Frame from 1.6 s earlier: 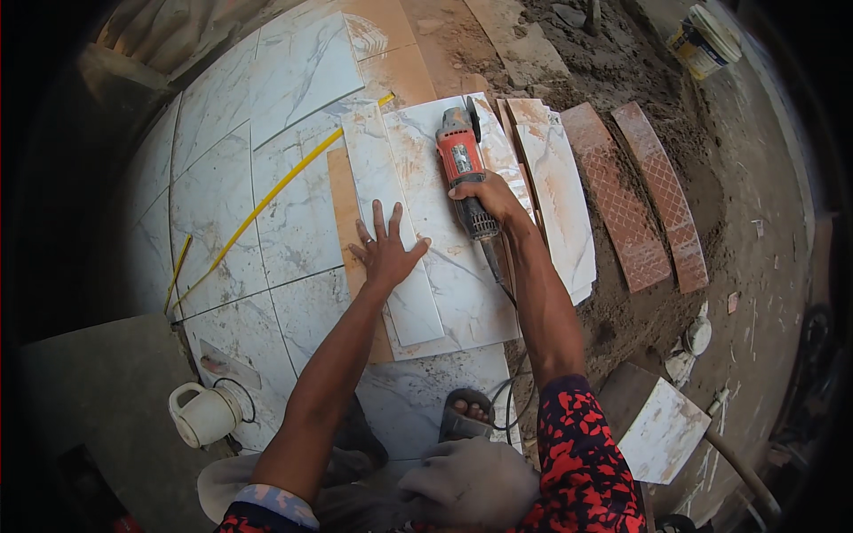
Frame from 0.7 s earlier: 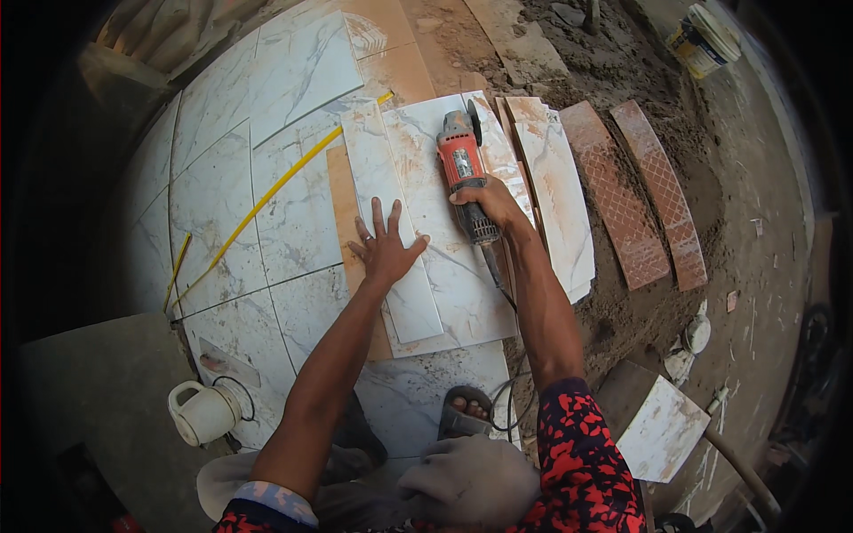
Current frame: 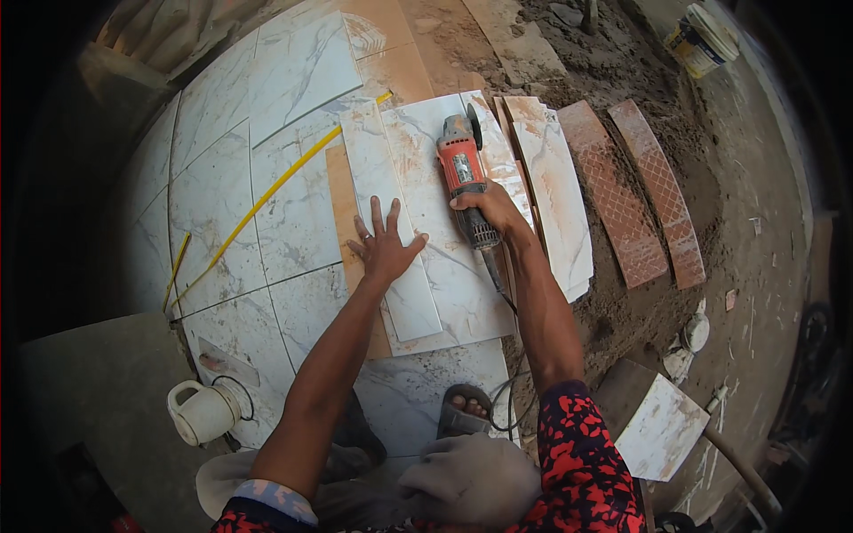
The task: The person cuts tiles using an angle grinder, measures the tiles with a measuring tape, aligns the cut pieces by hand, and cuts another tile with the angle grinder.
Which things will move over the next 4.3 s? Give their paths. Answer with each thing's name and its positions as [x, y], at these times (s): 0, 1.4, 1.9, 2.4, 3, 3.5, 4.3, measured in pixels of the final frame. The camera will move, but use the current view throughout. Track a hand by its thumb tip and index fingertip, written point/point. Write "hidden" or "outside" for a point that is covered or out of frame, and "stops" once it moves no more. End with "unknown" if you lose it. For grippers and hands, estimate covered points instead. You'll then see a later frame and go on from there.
red angle grinder: [465, 173] [466, 182] [467, 187] [467, 189] [469, 195] [471, 200] [474, 207]
right hand: [458, 205]/[462, 194] [461, 214]/[465, 202] [462, 219]/[466, 207] [461, 222]/[466, 209] [463, 227]/[469, 215] [464, 234]/[469, 219] [467, 240]/[471, 227]

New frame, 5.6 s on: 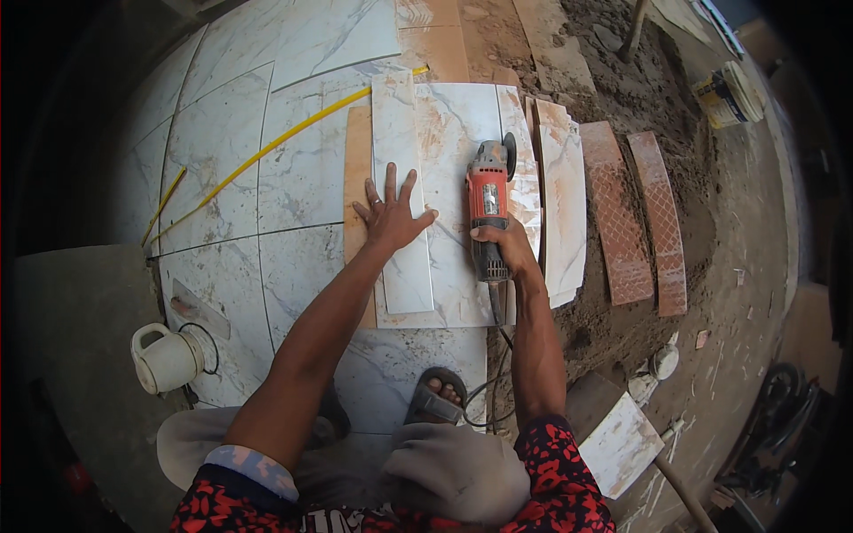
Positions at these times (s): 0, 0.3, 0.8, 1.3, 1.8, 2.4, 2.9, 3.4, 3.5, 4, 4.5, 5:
red angle grinder: [489, 204] [489, 207] [491, 211] [493, 214] [493, 218] [487, 224] [487, 229] [488, 234] [489, 230] [489, 234] [490, 238] [490, 242]
right hand: [479, 234]/[482, 218] [478, 240]/[482, 223] [479, 244]/[482, 228] [482, 247]/[483, 229] [484, 250]/[485, 231] [475, 256]/[481, 240] [476, 262]/[480, 241] [477, 267]/[480, 244] [478, 264]/[481, 242] [478, 265]/[482, 247] [479, 269]/[484, 250] [478, 274]/[483, 256]

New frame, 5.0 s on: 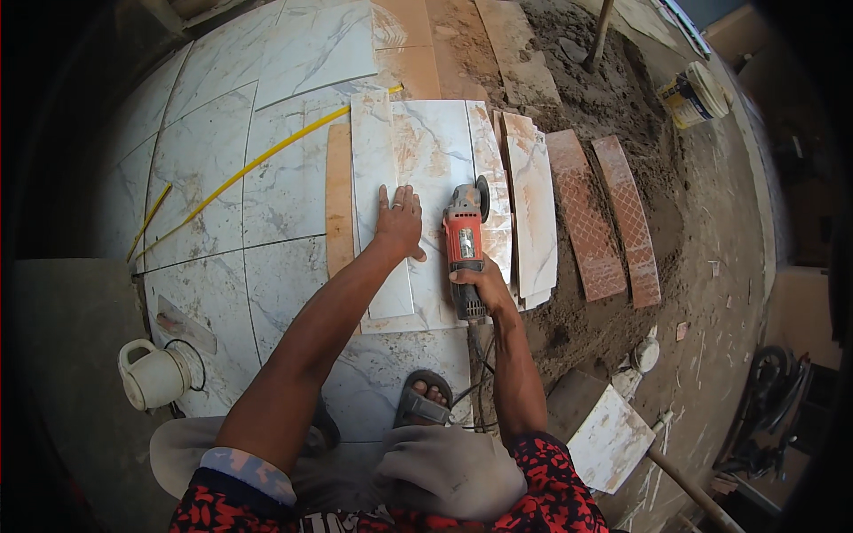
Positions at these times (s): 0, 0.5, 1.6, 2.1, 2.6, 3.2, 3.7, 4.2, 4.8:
red angle grinder: [465, 247] [466, 252] [466, 261] [467, 264] [468, 269] [468, 269] [469, 271] [468, 276] [468, 280]
right hand: [456, 277]/[459, 261] [457, 282]/[460, 264] [458, 292]/[461, 274] [459, 296]/[463, 277] [460, 301]/[463, 282] [460, 300]/[463, 282] [461, 304]/[463, 285] [460, 308]/[463, 288] [460, 311]/[462, 294]

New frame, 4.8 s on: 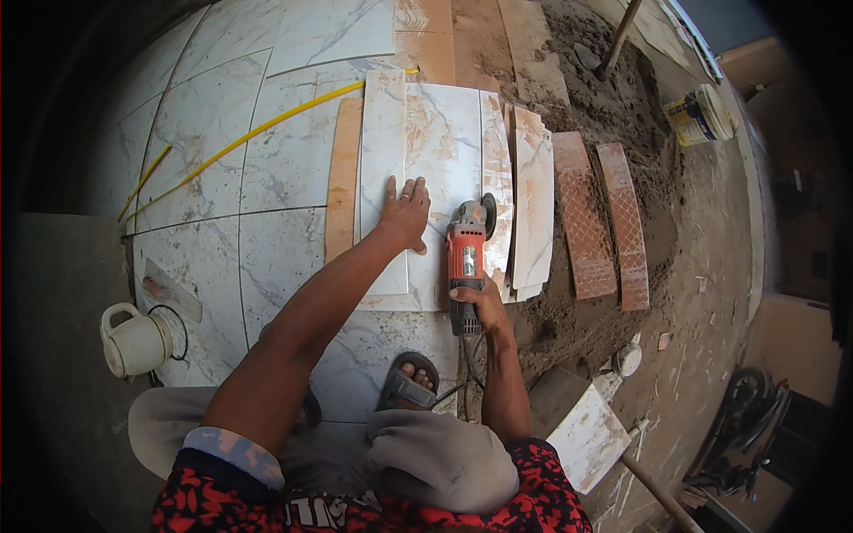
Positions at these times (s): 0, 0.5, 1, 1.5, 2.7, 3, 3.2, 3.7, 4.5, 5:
red angle grinder: [465, 264] [464, 268] [466, 272] [465, 278] [464, 279] [462, 283] [461, 284] [462, 289] stops
right hand: [455, 294]/[457, 278] [454, 295]/[456, 282] [454, 297]/[455, 287] [399, 478]/[390, 463] [450, 313]/[455, 290] [451, 317]/[455, 293] [450, 317]/[455, 296] [452, 322]/[457, 299] [453, 326]/[456, 305] [453, 328]/[456, 308]

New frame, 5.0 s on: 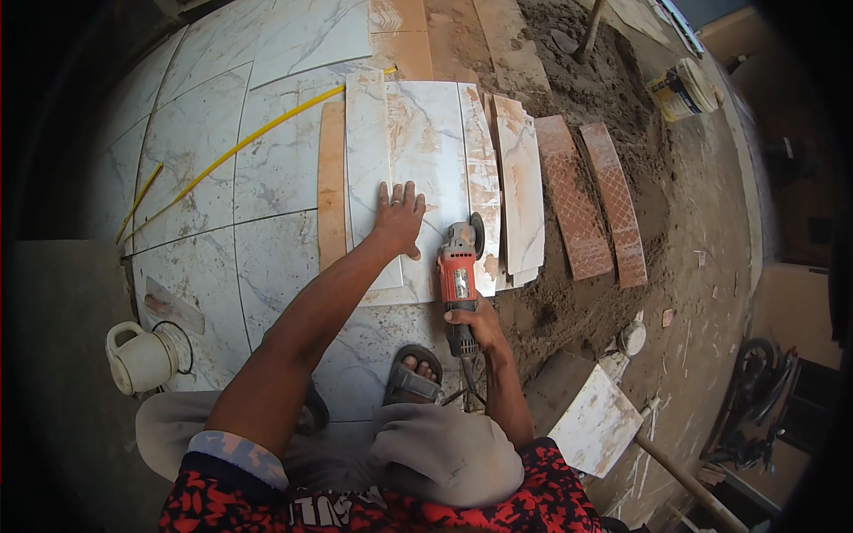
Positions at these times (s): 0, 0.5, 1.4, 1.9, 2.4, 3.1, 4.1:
red angle grinder: [458, 284] [458, 287] [459, 294] [457, 295] [455, 298] [455, 301] [455, 307]
right hand: [451, 317]/[453, 298] [451, 322]/[452, 302] [410, 422]/[407, 383] [447, 330]/[452, 306] [446, 335]/[450, 313] [445, 337]/[448, 316] [447, 343]/[451, 321]

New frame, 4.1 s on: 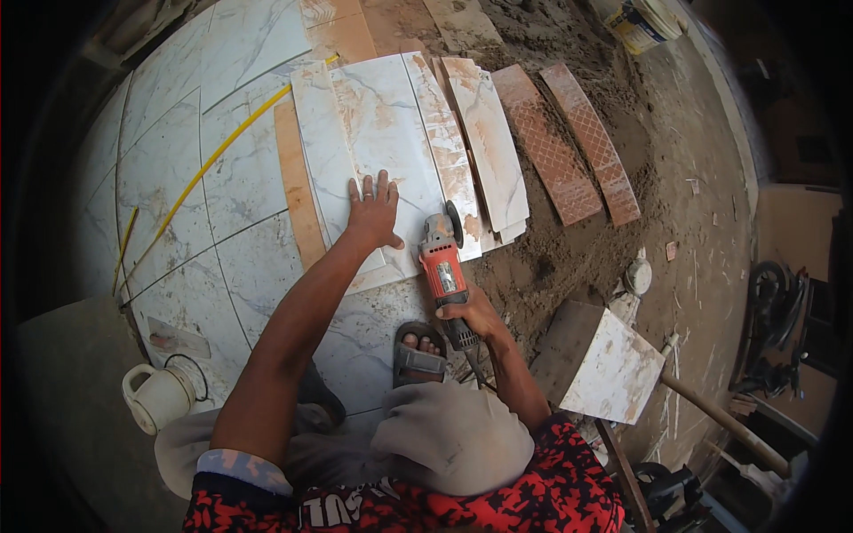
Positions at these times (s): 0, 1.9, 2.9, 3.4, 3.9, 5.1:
red angle grinder: [444, 276] [450, 288] [451, 289] [450, 291] [450, 292] [491, 301]
right hand: [442, 314]/[443, 290] [446, 327]/[449, 301] [447, 328]/[449, 304] [447, 331]/[448, 304] [447, 333]/[449, 307] [481, 339]/[482, 312]

